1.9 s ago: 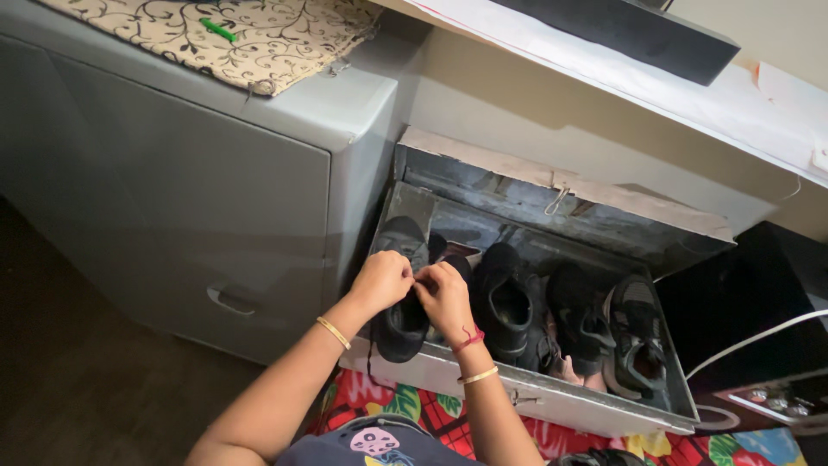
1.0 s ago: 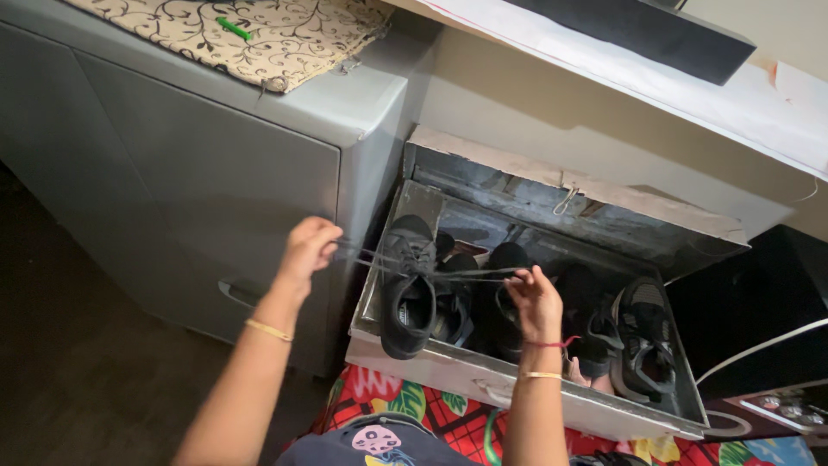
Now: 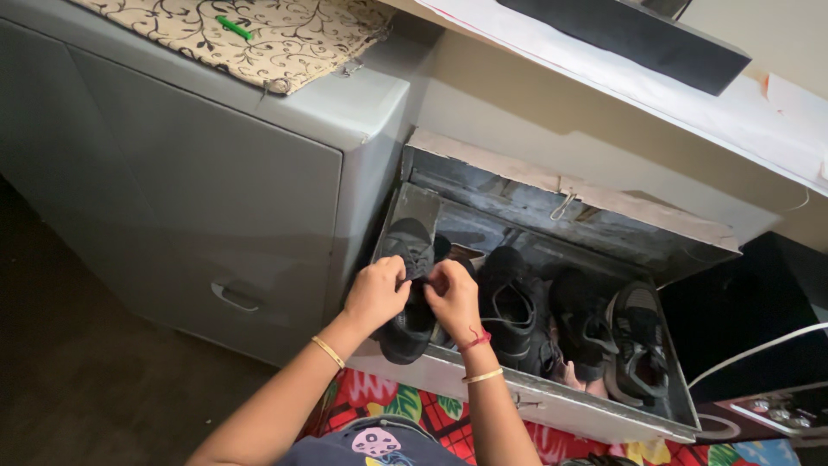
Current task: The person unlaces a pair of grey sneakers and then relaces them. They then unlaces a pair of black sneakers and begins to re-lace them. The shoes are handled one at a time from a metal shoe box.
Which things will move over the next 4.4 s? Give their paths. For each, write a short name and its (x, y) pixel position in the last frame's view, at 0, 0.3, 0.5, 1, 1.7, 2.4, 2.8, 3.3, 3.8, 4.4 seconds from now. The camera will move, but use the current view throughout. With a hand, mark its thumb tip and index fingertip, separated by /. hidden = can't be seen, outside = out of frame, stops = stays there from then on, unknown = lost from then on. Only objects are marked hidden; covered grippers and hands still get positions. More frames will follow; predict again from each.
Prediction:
black shoelace: (414, 269) (411, 264) (411, 265) (448, 271) (451, 292) (410, 266) (389, 265) (364, 266) (402, 270) (402, 270)
left hand: (408, 282)/(399, 277) (400, 278)/(394, 269) (402, 280)/(396, 271) (401, 280)/(396, 264) (401, 286)/(408, 267) (397, 261)/(374, 269) (343, 233)/(322, 264) (189, 216)/(229, 254) (302, 247)/(289, 245) (413, 279)/(408, 258)
right hand: (427, 286)/(436, 276) (434, 289)/(429, 273) (411, 288)/(415, 281) (518, 256)/(500, 273) (505, 282)/(515, 283) (425, 295)/(441, 260) (428, 294)/(443, 259) (429, 295)/(443, 261) (480, 355)/(485, 326) (483, 402)/(494, 375)

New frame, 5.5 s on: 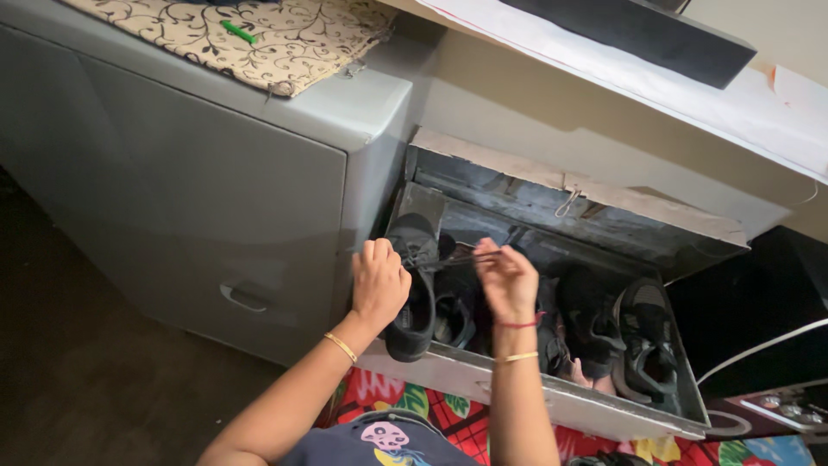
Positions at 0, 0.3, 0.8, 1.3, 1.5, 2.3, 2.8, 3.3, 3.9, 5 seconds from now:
black shoelace: (446, 259) (477, 266) (439, 274) (419, 260) (414, 257) (359, 260) (349, 269) (391, 266) (398, 265) (488, 289)
left hand: (404, 269)/(399, 263) (409, 272)/(402, 267) (413, 273)/(418, 259) (404, 250)/(402, 250) (401, 241)/(397, 249) (292, 212)/(299, 247) (237, 212)/(243, 262) (355, 253)/(343, 252) (389, 275)/(388, 253) (398, 285)/(401, 263)
right hand: (506, 250)/(488, 244) (591, 260)/(582, 268) (548, 277)/(542, 292) (422, 290)/(438, 278) (426, 291)/(444, 282) (427, 292)/(435, 294) (429, 290)/(436, 290) (415, 280)/(425, 264) (421, 278)/(407, 265) (591, 268)/(589, 291)

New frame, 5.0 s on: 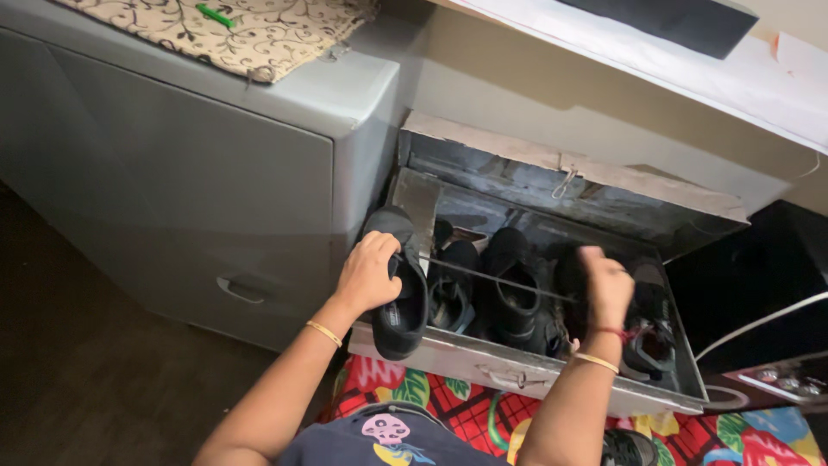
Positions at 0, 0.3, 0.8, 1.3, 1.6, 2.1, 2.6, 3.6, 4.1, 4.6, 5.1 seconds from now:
black shoelace: (485, 276) (449, 273) (404, 257) (379, 256) (337, 250) (319, 267) (384, 259) (455, 253) (514, 273) (551, 310) (449, 283)
left hand: (393, 275)/(394, 253) (401, 270)/(394, 260) (396, 249)/(388, 252) (352, 236)/(332, 259) (256, 217)/(244, 242) (102, 241)/(100, 264) (355, 262)/(332, 259) (392, 282)/(390, 240) (392, 282)/(391, 239) (389, 276)/(389, 239) (403, 280)/(397, 258)
right hand: (590, 251)/(589, 274) (488, 290)/(517, 296) (421, 273)/(435, 240) (426, 273)/(443, 242) (427, 273)/(442, 242) (422, 274)/(436, 243) (410, 269)/(409, 232) (514, 234)/(495, 254) (638, 272)/(610, 287) (739, 335)/(711, 345) (472, 293)/(488, 288)

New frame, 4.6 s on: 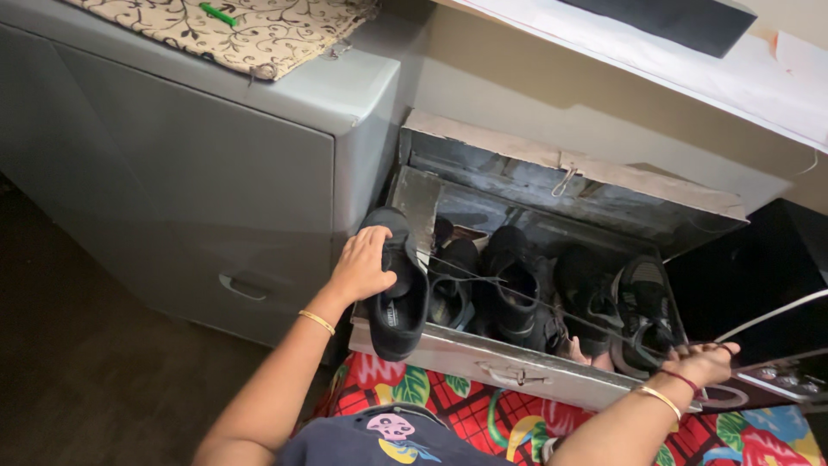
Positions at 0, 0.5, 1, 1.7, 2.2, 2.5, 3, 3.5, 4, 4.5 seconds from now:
black shoelace: (550, 307) (448, 279) (391, 243) (334, 257) (429, 258) (461, 252) (574, 312) (481, 289) (556, 260) (501, 288)
left hand: (389, 272)/(389, 235) (403, 275)/(397, 254) (375, 225)/(366, 231) (187, 231)/(167, 231) (411, 268)/(401, 232) (425, 286)/(418, 223) (419, 290)/(411, 226) (418, 287)/(410, 228) (420, 289)/(410, 229) (454, 274)/(464, 255)
right hand: (735, 332)/(708, 341) (471, 289)/(486, 284) (428, 273)/(439, 247) (425, 270)/(429, 247) (433, 265)/(435, 258) (493, 255)/(489, 258) (743, 353)/(737, 354) (424, 256)/(429, 259) (642, 259)/(636, 264) (501, 272)/(502, 272)

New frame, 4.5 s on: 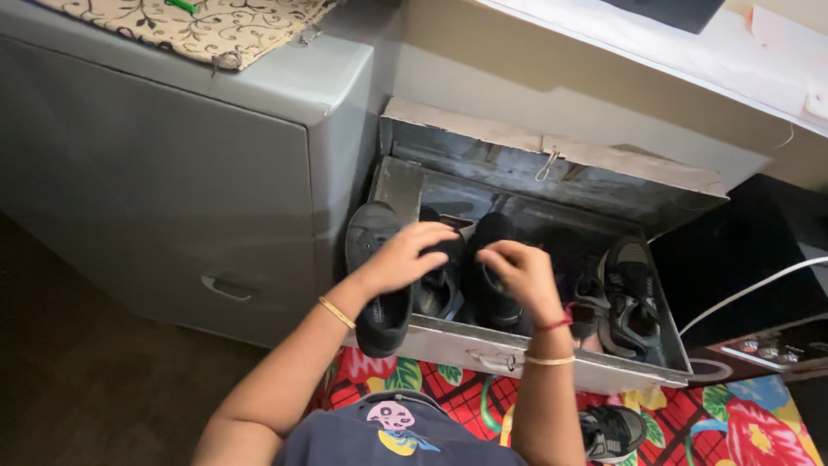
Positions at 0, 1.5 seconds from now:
black shoelace: (486, 273) (430, 246)
left hand: (439, 260)/(449, 241) (425, 243)/(427, 228)
right hand: (486, 257)/(487, 257) (451, 248)/(441, 242)

